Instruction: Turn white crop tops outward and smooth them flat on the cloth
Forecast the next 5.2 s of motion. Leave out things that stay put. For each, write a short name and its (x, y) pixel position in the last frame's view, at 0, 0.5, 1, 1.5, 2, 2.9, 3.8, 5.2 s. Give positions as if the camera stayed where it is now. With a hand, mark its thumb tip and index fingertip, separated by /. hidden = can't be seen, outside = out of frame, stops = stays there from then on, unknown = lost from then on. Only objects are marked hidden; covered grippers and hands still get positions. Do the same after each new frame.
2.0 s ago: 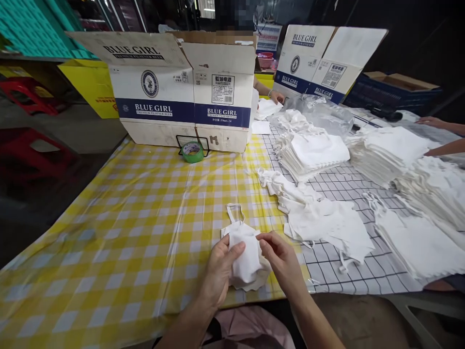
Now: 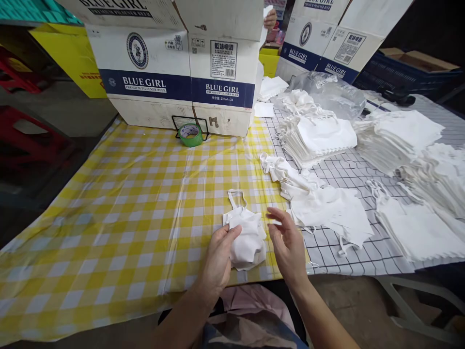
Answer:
white crop top with thin straps: (246, 239) (246, 238) (247, 240) (246, 241) (247, 239) (249, 239) (248, 237) (238, 234)
left hand: (242, 224)/(246, 221) (243, 228)/(246, 220) (254, 236)/(251, 226) (255, 238)/(252, 230) (257, 238)/(256, 230) (257, 236)/(255, 224) (238, 216)/(242, 203) (235, 208)/(241, 193)
right hand: (274, 229)/(270, 211) (279, 226)/(273, 218) (263, 235)/(258, 233) (260, 238)/(257, 239) (262, 238)/(259, 239) (274, 235)/(266, 225) (273, 220)/(270, 221) (277, 210)/(254, 218)

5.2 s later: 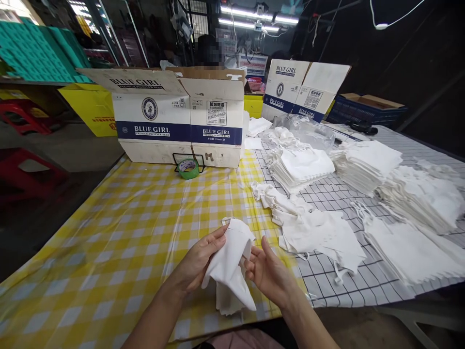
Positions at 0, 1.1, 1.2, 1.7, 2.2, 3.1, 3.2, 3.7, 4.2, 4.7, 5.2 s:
white crop top with thin straps: (231, 264) (220, 274) (213, 278) (182, 298) (182, 310) (213, 283) (214, 283) (217, 283) (218, 280) (216, 283) (217, 284)
left hand: (228, 237)/(233, 223) (197, 249)/(207, 228) (193, 257)/(202, 230) (152, 290)/(170, 253) (154, 307)/(172, 300) (193, 260)/(207, 242) (196, 263)/(209, 243) (201, 266)/(210, 242) (198, 259)/(206, 244) (204, 264)/(216, 252) (202, 254)/(214, 250)
right hand: (266, 237)/(246, 246) (249, 236)/(239, 242) (244, 238)/(233, 243) (201, 260)/(199, 265) (202, 272)/(202, 265) (242, 243)/(226, 248) (243, 243)/(227, 248) (245, 244)/(231, 250) stops

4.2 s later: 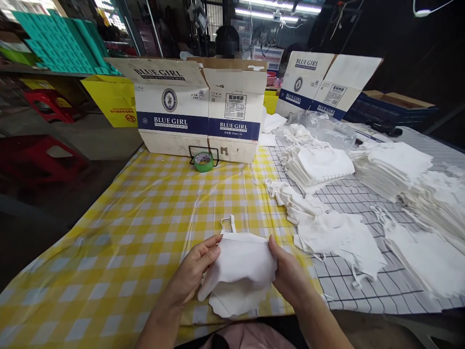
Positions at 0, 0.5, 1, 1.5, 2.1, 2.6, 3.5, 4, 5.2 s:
white crop top with thin straps: (240, 270) (239, 273) (239, 274) (249, 270) (253, 252) (260, 252) (265, 255) (257, 259) (285, 231)
left hand: (222, 248)/(226, 234) (229, 253)/(238, 243) (226, 244)/(236, 241) (213, 280)/(217, 283) (228, 221)/(227, 215) (250, 292)/(256, 273) (262, 244)/(263, 236) (271, 232)/(271, 231) (283, 237)/(269, 212)
right hand: (269, 237)/(253, 243) (268, 235)/(251, 242) (269, 236)/(253, 242) (282, 234)/(267, 236) (291, 236)/(284, 237) (301, 249)/(292, 245) (303, 256)/(301, 264) (290, 238)/(287, 233) (313, 209)/(308, 212)

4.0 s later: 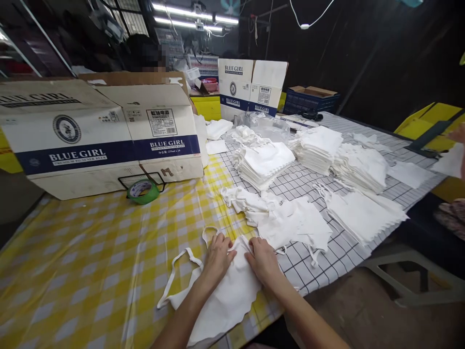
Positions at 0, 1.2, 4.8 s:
white crop top with thin straps: (222, 291) (232, 254) (222, 163)
left hand: (233, 250)/(233, 249) (235, 261)/(217, 237) (214, 188)/(213, 189)
right hand: (251, 250)/(248, 246) (248, 225)/(245, 229) (223, 150)/(222, 150)

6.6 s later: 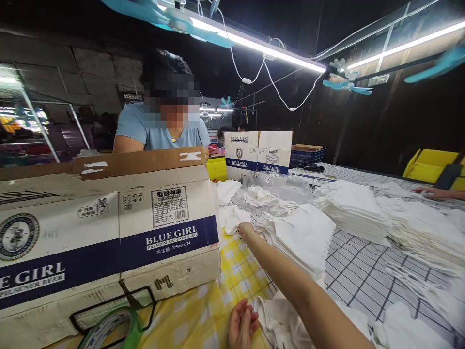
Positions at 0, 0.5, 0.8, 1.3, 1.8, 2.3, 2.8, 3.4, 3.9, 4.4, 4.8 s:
left hand: (250, 306)/(245, 303) (266, 306)/(259, 295) (289, 323)/(279, 303) outside outside outside outside outside outside outside unknown

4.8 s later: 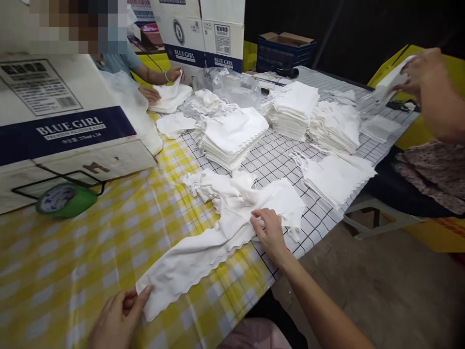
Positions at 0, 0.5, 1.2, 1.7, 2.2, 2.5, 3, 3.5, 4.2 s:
white crop top with scalloped hem: (200, 257) (151, 243) (192, 315) (192, 315) (199, 312) (195, 316) (193, 316) stops
left hand: (151, 286)/(142, 293) (70, 287)/(69, 280) outside (118, 326)/(121, 327) (75, 337)/(65, 325) outside outside outside outside
right hand: (254, 219)/(252, 214) (225, 195)/(227, 201) (242, 274)/(245, 273) (243, 273)/(247, 273) (243, 272)/(247, 273) (241, 270)/(245, 273) (258, 265)/(253, 253) (260, 282)/(244, 280) (257, 282)/(247, 284)

